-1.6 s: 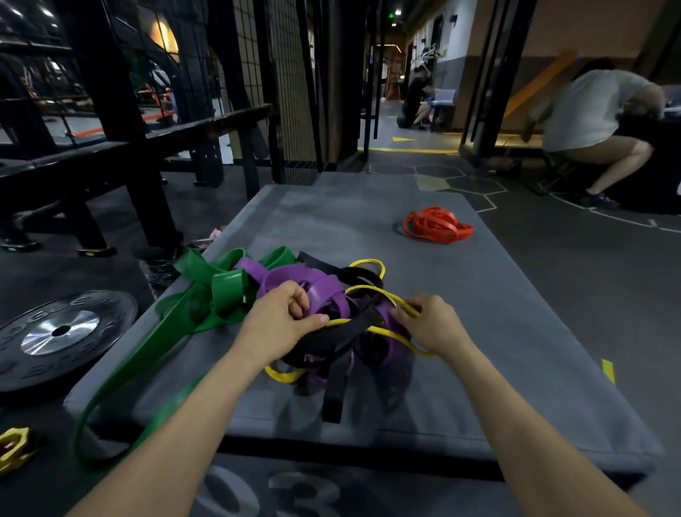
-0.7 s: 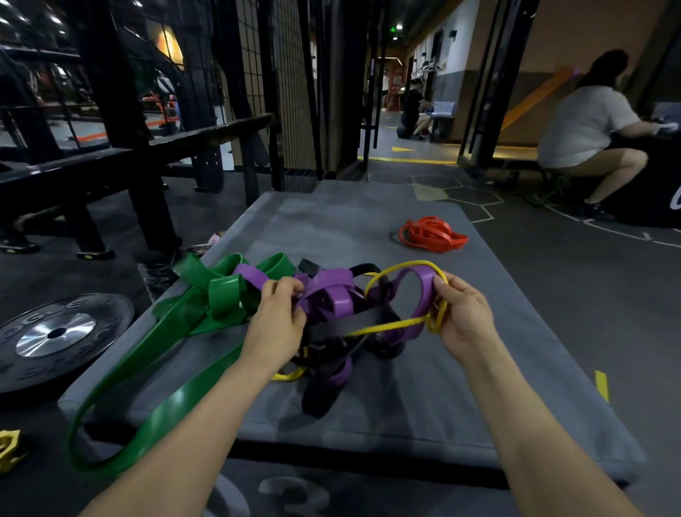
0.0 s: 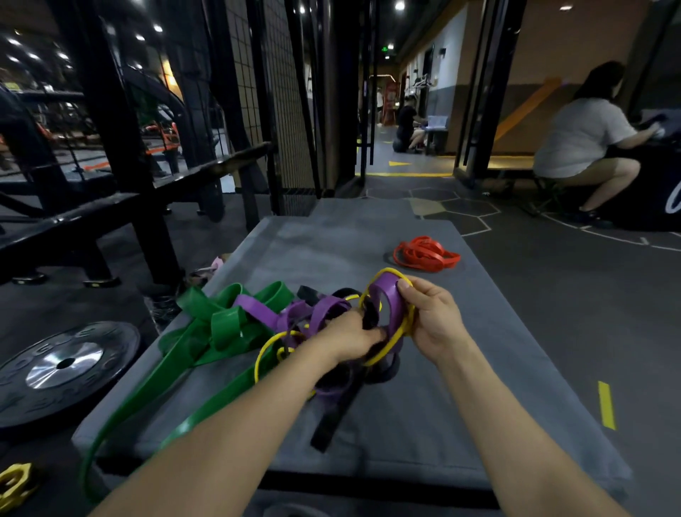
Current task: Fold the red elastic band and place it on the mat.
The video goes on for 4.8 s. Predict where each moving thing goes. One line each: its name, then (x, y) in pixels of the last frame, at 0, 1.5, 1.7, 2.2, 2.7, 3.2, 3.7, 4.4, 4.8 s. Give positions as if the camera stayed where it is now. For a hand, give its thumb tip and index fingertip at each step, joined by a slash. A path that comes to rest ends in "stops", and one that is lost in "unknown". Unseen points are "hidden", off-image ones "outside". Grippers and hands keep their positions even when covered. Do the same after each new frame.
purple resistance band: (328, 316) (256, 259) (266, 256) (249, 227) (263, 192) (312, 247) (328, 268) (328, 268) (353, 270)
thin yellow resistance band: (372, 336) (333, 325) (337, 327) (303, 289) (312, 286) (329, 322) (341, 324) stops
black resistance band: (351, 368) (296, 289) (301, 291) (291, 255) (312, 220) (304, 212) (323, 196) (366, 212) (390, 162)
left hand: (386, 329)/(379, 322) (246, 215)/(251, 217) (269, 215)/(270, 216) (292, 180)/(295, 169) (323, 175)/(320, 137) (301, 156)/(312, 147) (323, 85)/(328, 67) (358, 123)/(366, 150) (372, 279)/(364, 272)
right hand: (394, 283)/(385, 279) (435, 271)/(431, 272) (403, 256)/(399, 265) (360, 170)/(344, 165) (318, 144)/(319, 145) (377, 198)/(390, 208) (353, 206)/(346, 181) (357, 146)/(354, 163) (400, 73)/(397, 86)

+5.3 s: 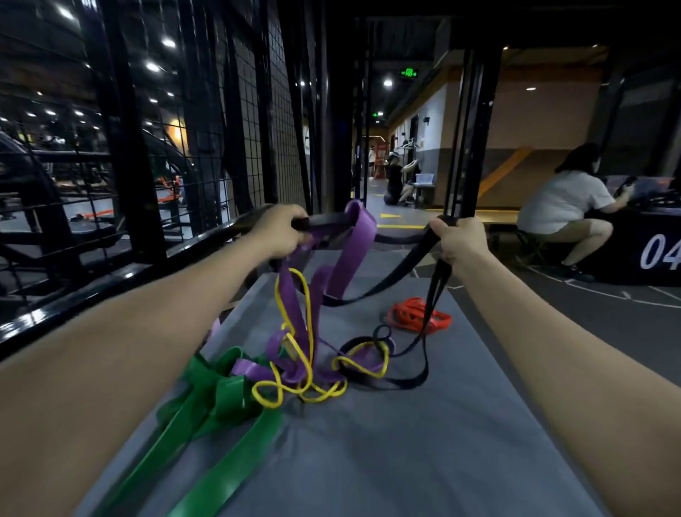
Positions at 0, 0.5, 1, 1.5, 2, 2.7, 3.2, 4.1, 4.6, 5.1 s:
purple resistance band: (314, 304) (349, 325) (352, 353) (390, 424) (343, 405) (345, 373) (366, 410) (373, 395) (358, 427) (339, 402)
thin yellow resistance band: (301, 368) (329, 373) (323, 391) (356, 412) (325, 396) (334, 400) (343, 391) (351, 374) stops
black resistance band: (410, 277) (436, 314) (445, 334) (467, 396) (484, 405) stops
left hand: (312, 236)/(310, 224) (341, 258)/(343, 257) (365, 296)/(368, 286) (360, 361)/(364, 350) (283, 397)/(286, 377) (313, 401)/(308, 395) (340, 384)/(336, 390) (359, 329)/(368, 334) (323, 378)/(316, 382) (337, 344)/(349, 338)
right hand: (431, 216)/(437, 226) (463, 243)/(459, 239) (472, 308)/(461, 293) (465, 361)/(461, 350) (333, 421)/(342, 401) (380, 368)/(384, 365) (368, 411)/(375, 392) (381, 371)/(388, 368) (347, 420)/(351, 410) (370, 348)/(369, 345)

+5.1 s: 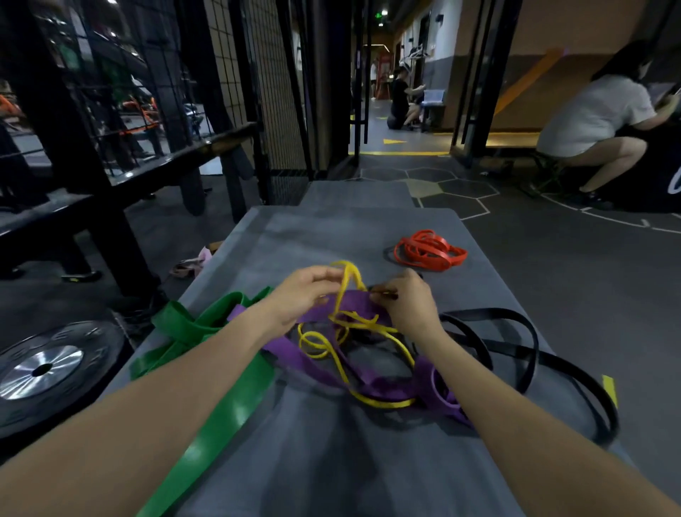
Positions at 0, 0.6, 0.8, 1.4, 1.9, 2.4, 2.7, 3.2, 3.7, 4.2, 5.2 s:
purple resistance band: (338, 357) (354, 354) (335, 359) (342, 358) (333, 365) (332, 319) (330, 311) (301, 334) (357, 336) (333, 313) (325, 328)
thin yellow resistance band: (346, 325) (354, 319) (364, 323) (363, 345) (352, 340) (355, 287) (389, 354) (377, 371) (377, 371) (385, 363) (438, 322)
black resistance band: (505, 352) (505, 352) (505, 352) (505, 352) (505, 352) (505, 352) (505, 352) (505, 352) (505, 352) (480, 352) (495, 365)
left hand: (335, 290)/(350, 282) (340, 271)/(325, 256) (264, 225)/(245, 248) (316, 314)/(325, 300) (335, 293)/(323, 292) (278, 168)/(284, 175) (233, 159)/(244, 165) (215, 169)/(229, 181) (392, 299)/(389, 269) (318, 185)/(307, 182) (388, 359)/(359, 321)
right hand: (376, 293)/(374, 288) (412, 271)/(404, 276) (449, 282)/(439, 290) (406, 316)/(401, 308) (401, 329)/(399, 321) (426, 259)/(419, 259) (450, 302)/(442, 291) (367, 295)/(387, 294) (392, 230)/(383, 237) (403, 348)/(407, 322) (456, 308)/(462, 314)

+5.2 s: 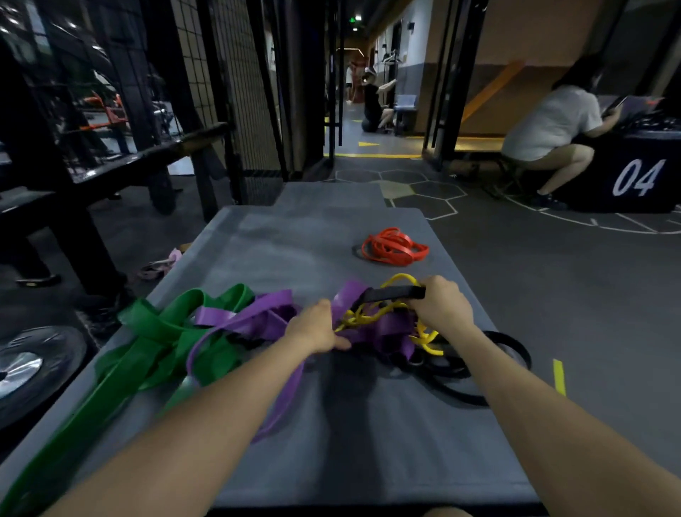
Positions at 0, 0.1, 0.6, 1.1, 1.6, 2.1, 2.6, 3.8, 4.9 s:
purple resistance band: (293, 320) (295, 318) (286, 289) (241, 278) (216, 330) (215, 335) (204, 342) (211, 346) (262, 365)
thin yellow resistance band: (396, 309) (403, 315) (397, 306) (412, 301) (385, 339) (409, 345) (372, 339) (419, 324) (360, 307)
black resistance band: (447, 346) (446, 346) (443, 338) (427, 340) (416, 350) (414, 339) (411, 348) (405, 351) (389, 345)
left hand: (352, 346)/(325, 312) (345, 358)/(329, 317) (276, 253)/(273, 247) (199, 253)/(203, 247) (330, 334)/(321, 286) (308, 357)/(314, 332) (299, 331)/(314, 298) (359, 329)/(349, 296) (299, 229)/(307, 229)
right hand: (412, 296)/(417, 301) (415, 304)/(422, 308) (454, 292)/(452, 298) (490, 287)/(484, 287) (387, 307)/(388, 277) (352, 325)/(336, 307) (378, 290)/(379, 292) (402, 273)/(404, 267) (424, 317)/(417, 306)

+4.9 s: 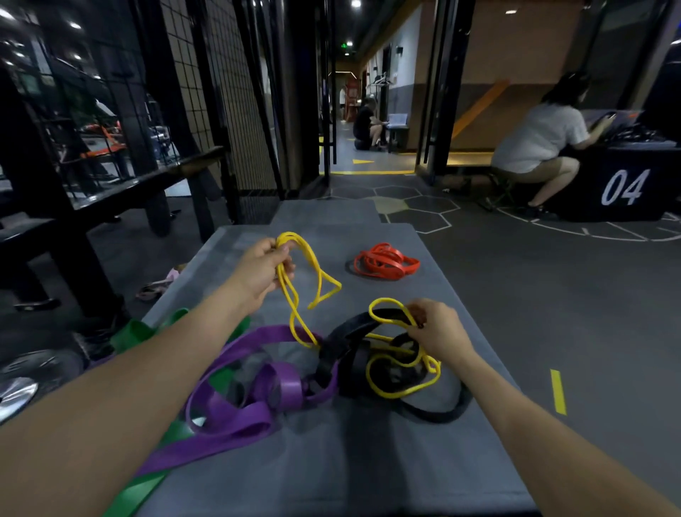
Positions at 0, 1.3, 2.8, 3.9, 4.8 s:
purple resistance band: (239, 403) (239, 403) (239, 403) (239, 403) (230, 390)
thin yellow resistance band: (346, 320) (364, 358) (408, 350) (423, 367) (384, 336)
black resistance band: (378, 357) (384, 371) (392, 371) (350, 359) (367, 360)
left hand: (287, 247)/(294, 247) (315, 385)/(319, 368) (338, 354)/(340, 339) (292, 312)/(286, 312) (289, 294)/(282, 300)
right hand: (410, 329)/(404, 318) (420, 322)/(415, 315) (420, 301)/(414, 302) (331, 330)/(322, 323) (384, 268)/(381, 277)

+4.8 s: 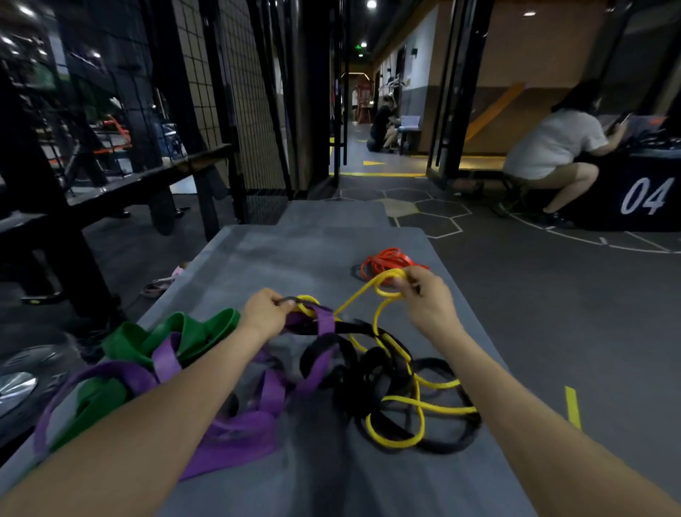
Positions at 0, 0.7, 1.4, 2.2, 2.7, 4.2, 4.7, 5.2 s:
purple resistance band: (218, 410) (195, 395) (195, 395) (206, 401) (178, 386) stops
thin yellow resistance band: (392, 352) (448, 380) (419, 382) (418, 365) (399, 358) (338, 348) (346, 349) (346, 349)
black resistance band: (372, 375) (420, 399) (394, 405) (335, 375) (378, 385) (332, 366) stops
left hand: (291, 301)/(283, 307) (417, 362)/(351, 342) (377, 377)/(348, 364) (246, 301)/(236, 283) (352, 375)/(357, 343) (322, 375)/(310, 356) (321, 344)/(304, 345) (310, 337)/(297, 343)
right hand: (394, 278)/(390, 287) (464, 280)/(453, 292) (382, 383)/(380, 370) (471, 306)/(469, 306) (435, 306)/(430, 309) (381, 359)/(379, 353) (339, 379)/(350, 360) (340, 375)/(345, 376)

